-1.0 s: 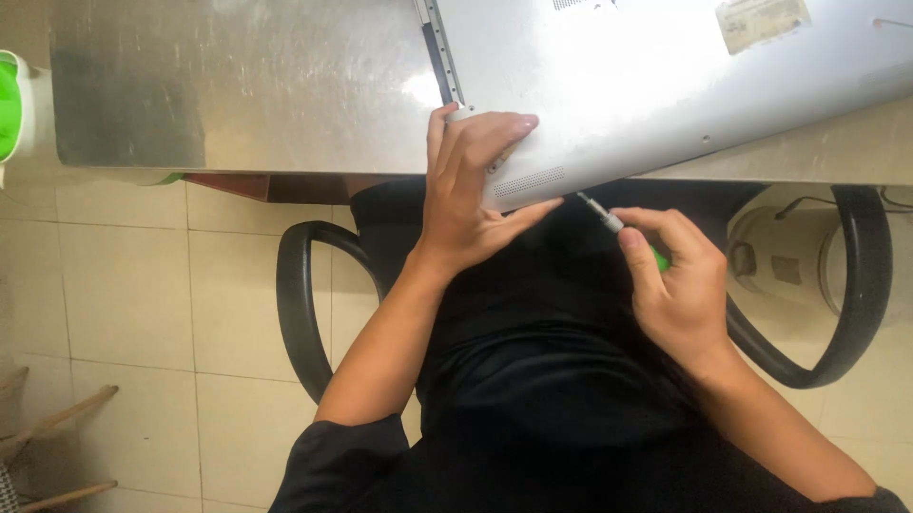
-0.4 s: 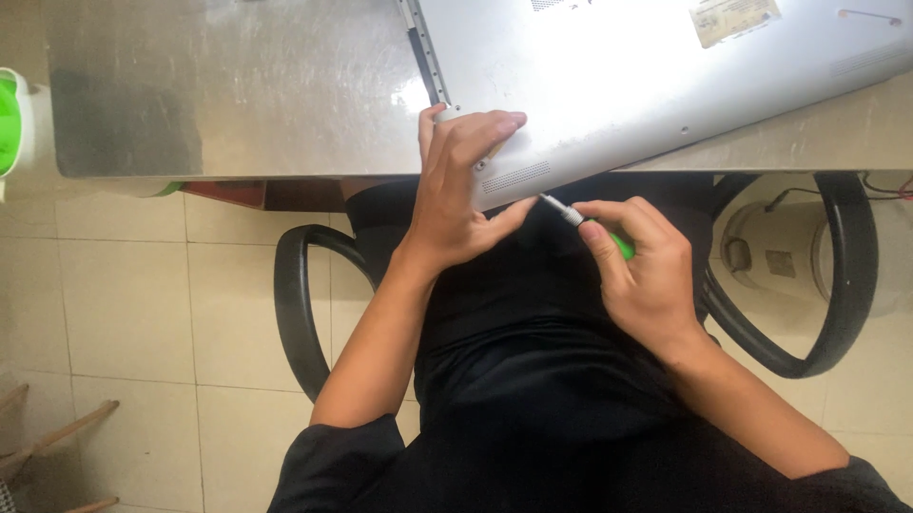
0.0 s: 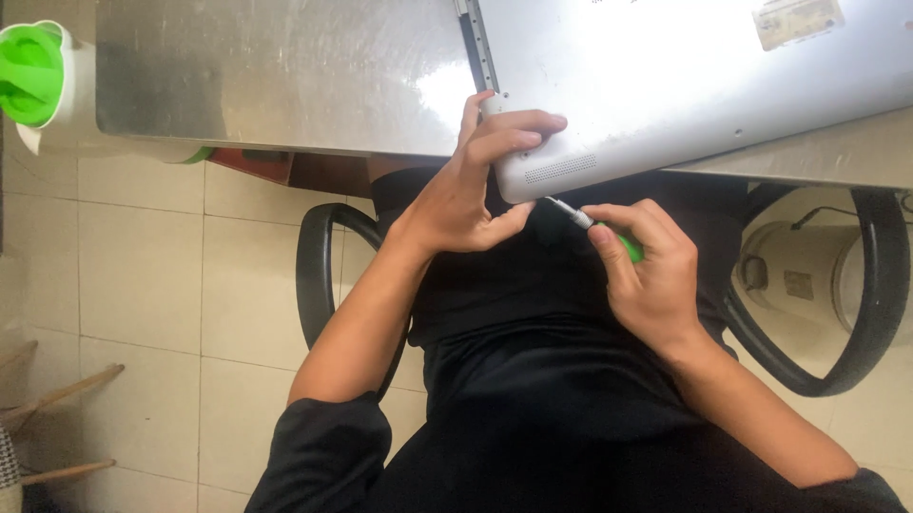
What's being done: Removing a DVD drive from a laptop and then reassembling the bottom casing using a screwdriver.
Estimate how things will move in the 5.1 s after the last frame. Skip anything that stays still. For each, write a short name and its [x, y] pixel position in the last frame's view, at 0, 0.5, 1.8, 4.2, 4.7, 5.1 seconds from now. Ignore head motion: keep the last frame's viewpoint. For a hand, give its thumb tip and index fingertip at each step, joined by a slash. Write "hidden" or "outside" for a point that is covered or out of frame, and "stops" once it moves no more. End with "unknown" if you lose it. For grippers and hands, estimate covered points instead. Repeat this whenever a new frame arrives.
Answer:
silver laptop: [692, 54] [688, 56] [708, 18] [673, 28] [659, 21] [648, 30]
green-handled screwdriver: [608, 235] [582, 244] outside hidden hidden outside
left hand: [529, 201]/[530, 143] [535, 214]/[541, 169] [529, 226]/[478, 112] outside outside outside
right hand: [595, 224]/[588, 212] [568, 230]/[554, 223] outside unknown

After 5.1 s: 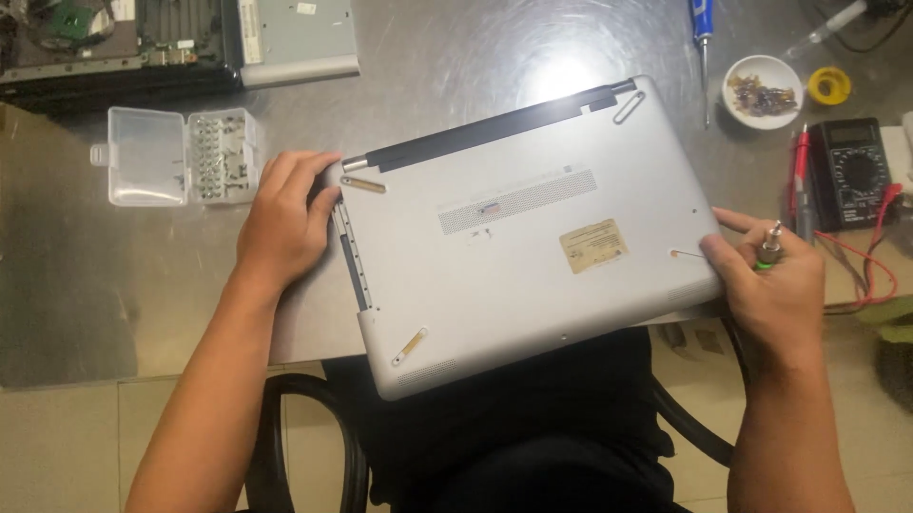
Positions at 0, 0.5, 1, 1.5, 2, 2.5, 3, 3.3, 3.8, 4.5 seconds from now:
silver laptop: [528, 237] [531, 230] [536, 219] [540, 222] [544, 220] [540, 224] [535, 213] [535, 216] [533, 213] [533, 230]
green-handled screwdriver: [767, 254] [779, 262] [772, 249] [779, 209] [760, 192] stops
left hand: [331, 188]/[337, 157] [335, 175]/[340, 135] [334, 168]/[331, 126] [410, 154]/[398, 116] [487, 165]/[455, 112] [481, 162]/[457, 108] [372, 130]/[397, 109] [367, 142]/[406, 111] [402, 124]/[406, 113] [409, 127]/[412, 113]
right hand: [712, 240]/[746, 272] [742, 229]/[737, 242] [741, 226]/[733, 233] [754, 208]/[770, 181] [664, 225]/[689, 165] [635, 240]/[661, 165] [592, 176]/[610, 182] [667, 3]/[685, 36] [673, 2]/[670, 33] [774, 26]/[785, 40]

